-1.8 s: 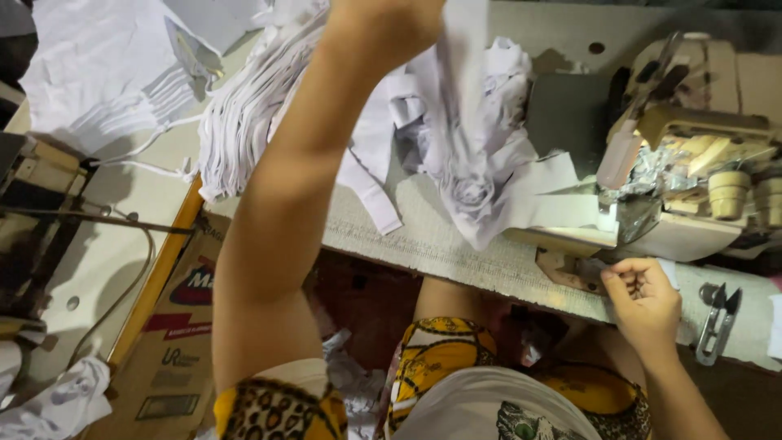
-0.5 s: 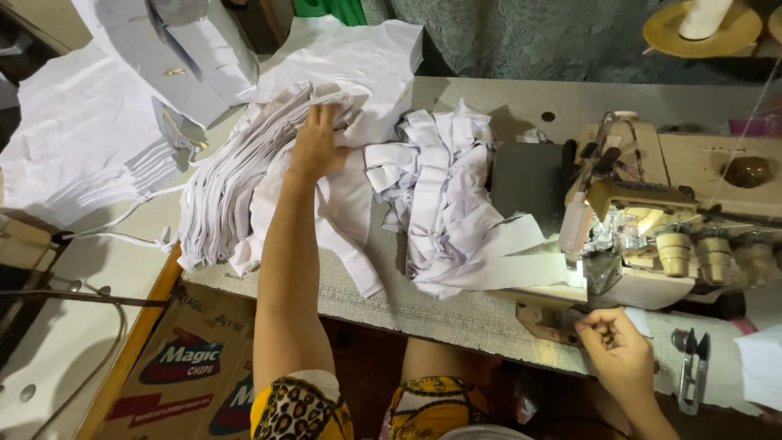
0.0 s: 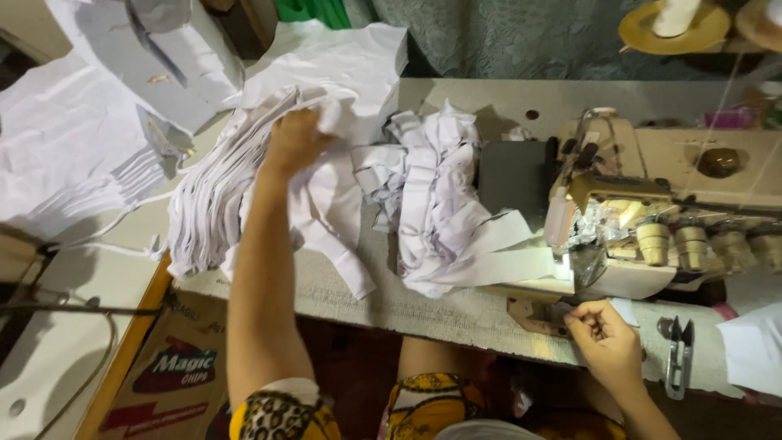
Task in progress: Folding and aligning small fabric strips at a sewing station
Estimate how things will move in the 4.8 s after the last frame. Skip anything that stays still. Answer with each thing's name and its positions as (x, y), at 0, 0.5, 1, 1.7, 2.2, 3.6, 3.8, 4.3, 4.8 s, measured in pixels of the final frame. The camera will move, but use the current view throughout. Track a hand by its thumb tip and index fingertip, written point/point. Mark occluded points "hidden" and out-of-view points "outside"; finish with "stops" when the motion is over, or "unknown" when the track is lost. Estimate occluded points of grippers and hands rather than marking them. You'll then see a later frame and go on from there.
bundle of white fabric strips: (275, 165) (166, 277) hidden outside outside hidden hidden outside outside
left hand: (338, 139)/(320, 118) (80, 139)/(137, 95) (398, 244)/(438, 176) (523, 207)/(524, 160) (490, 176)/(519, 157) (504, 185)/(504, 132) (505, 178)/(499, 153) (495, 165)/(490, 132) (491, 179)/(494, 155)
right hand: (571, 318)/(575, 319) (481, 335)/(481, 317) (471, 290)/(506, 207) (527, 186)/(549, 145) (532, 200)/(570, 162) (549, 189)/(598, 156) (537, 200)/(589, 160) (516, 203)/(535, 203) (570, 194)/(582, 186)

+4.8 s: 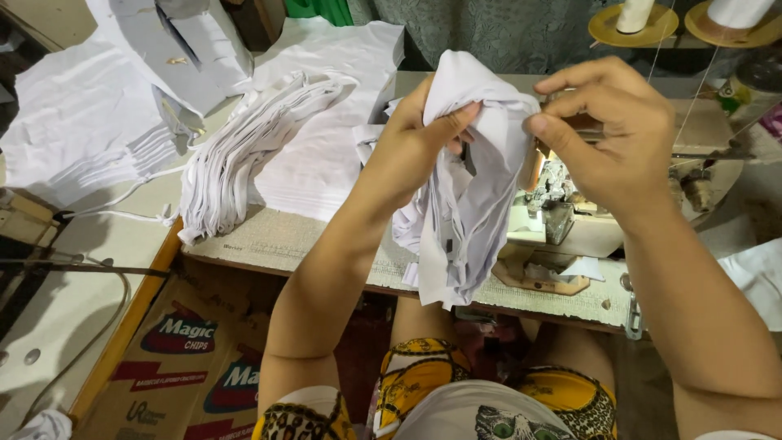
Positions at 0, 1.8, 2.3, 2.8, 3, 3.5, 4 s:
bundle of white fabric strips: (472, 177) (379, 169) (408, 240) (408, 273) (389, 268) (392, 265) (416, 264)
right hand: (531, 114)/(541, 112) (568, 298)/(549, 292) (573, 303)/(563, 294) (577, 303)/(579, 285) (579, 304)/(582, 286) (587, 304)/(592, 286) (598, 303)/(612, 299)

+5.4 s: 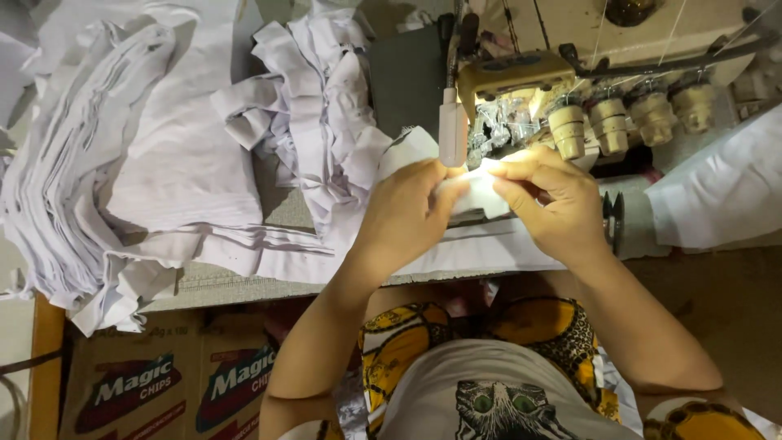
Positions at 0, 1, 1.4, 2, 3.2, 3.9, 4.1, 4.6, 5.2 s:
single white fabric strip: (470, 193) (465, 207) (465, 207) (464, 209) (464, 212) (474, 195) (473, 192) (458, 181) (413, 126)
left hand: (467, 188)/(455, 181) (460, 205)/(451, 202) (454, 197)/(447, 203) (456, 198)/(447, 202) (459, 202)/(449, 199) (468, 214)/(468, 181) (469, 207)/(463, 171) (458, 201)/(451, 167) (436, 175)/(423, 115)
right hand: (494, 176)/(494, 173) (485, 215)/(505, 172) (500, 206)/(504, 178) (479, 228)/(503, 203) (482, 222)/(512, 202) (494, 194)/(533, 211) (490, 185)/(530, 205) (496, 173)/(521, 203) (585, 224)/(601, 236)

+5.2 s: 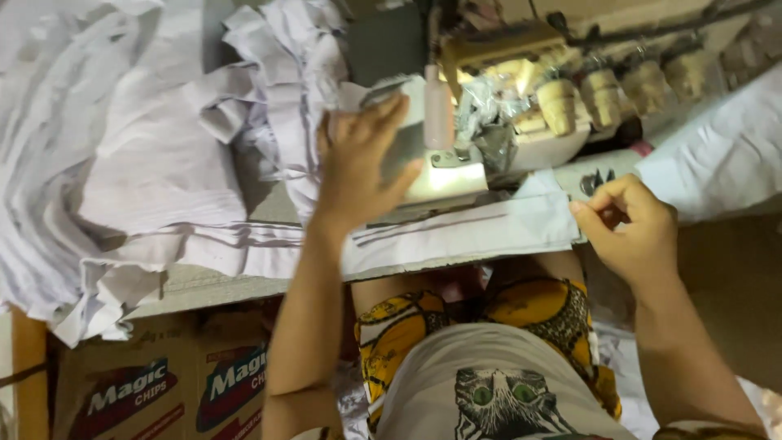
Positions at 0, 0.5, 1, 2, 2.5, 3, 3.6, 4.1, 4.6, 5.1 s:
single white fabric strip: (397, 110) (390, 132) stops
single white fabric strip: hidden hidden hidden (547, 232) (545, 232) (508, 256) (433, 233) (426, 228) (415, 187) (412, 175)
left hand: (423, 161)/(407, 98) (493, 250)/(513, 254) (547, 240)/(551, 236) (556, 236)/(549, 235) (548, 234)/(547, 236) (508, 249)/(527, 228) (445, 227)/(455, 221) (406, 230)/(403, 199) (456, 236)/(458, 186) (459, 224)/(451, 172)
right hand: (578, 204)/(595, 215) (576, 218)/(578, 217) (572, 222)/(581, 215) (564, 239)/(569, 213) (572, 225)/(574, 213) (512, 261)/(512, 235) (444, 240)/(416, 205) (468, 220)/(477, 221) (502, 178)/(515, 189) (566, 198)/(571, 202)

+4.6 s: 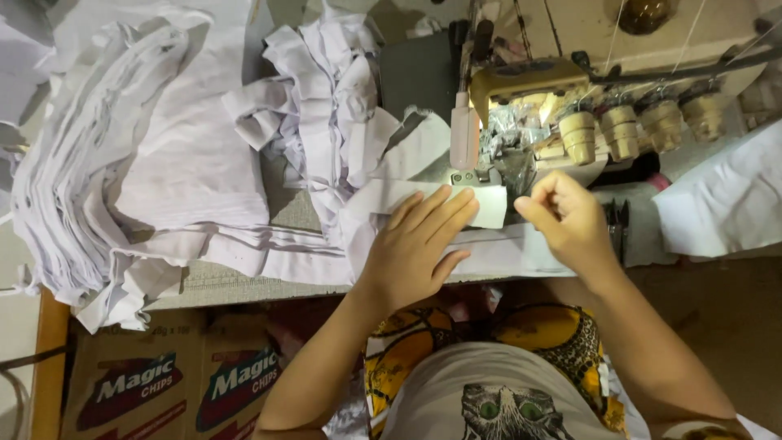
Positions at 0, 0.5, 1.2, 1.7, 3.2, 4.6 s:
single white fabric strip: hidden hidden (565, 253) (564, 246) (569, 248) (462, 187)
left hand: (471, 251)/(478, 203) (475, 240)/(471, 189) (565, 255)/(563, 254) (570, 255)/(559, 254) (565, 256)/(560, 254) (430, 188)/(446, 184)
right hand: (519, 199)/(532, 210) (580, 223)/(586, 227) (583, 252)/(581, 249) (574, 261)/(572, 250) (585, 256)/(596, 241) (508, 202)/(508, 199)

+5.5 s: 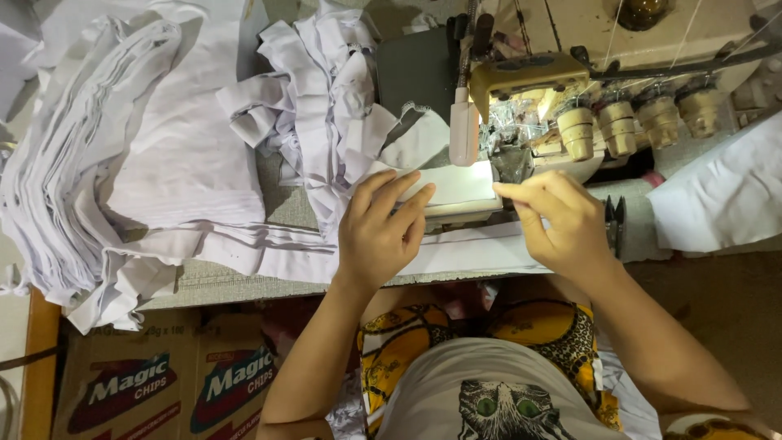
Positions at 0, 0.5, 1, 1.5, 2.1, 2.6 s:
single white fabric strip: (446, 187) (448, 186) (448, 197) (442, 186) (410, 149) (413, 160)
left hand: (419, 199)/(435, 188) (432, 211)/(440, 190) (468, 235)/(482, 190) (471, 224)/(475, 180) (455, 200)/(451, 163) (456, 215)/(454, 187)
right hand: (520, 194)/(500, 194) (515, 200)/(494, 196) (517, 217)/(500, 211) (510, 206)/(493, 199) (565, 206)/(550, 197) (585, 254)/(574, 243)

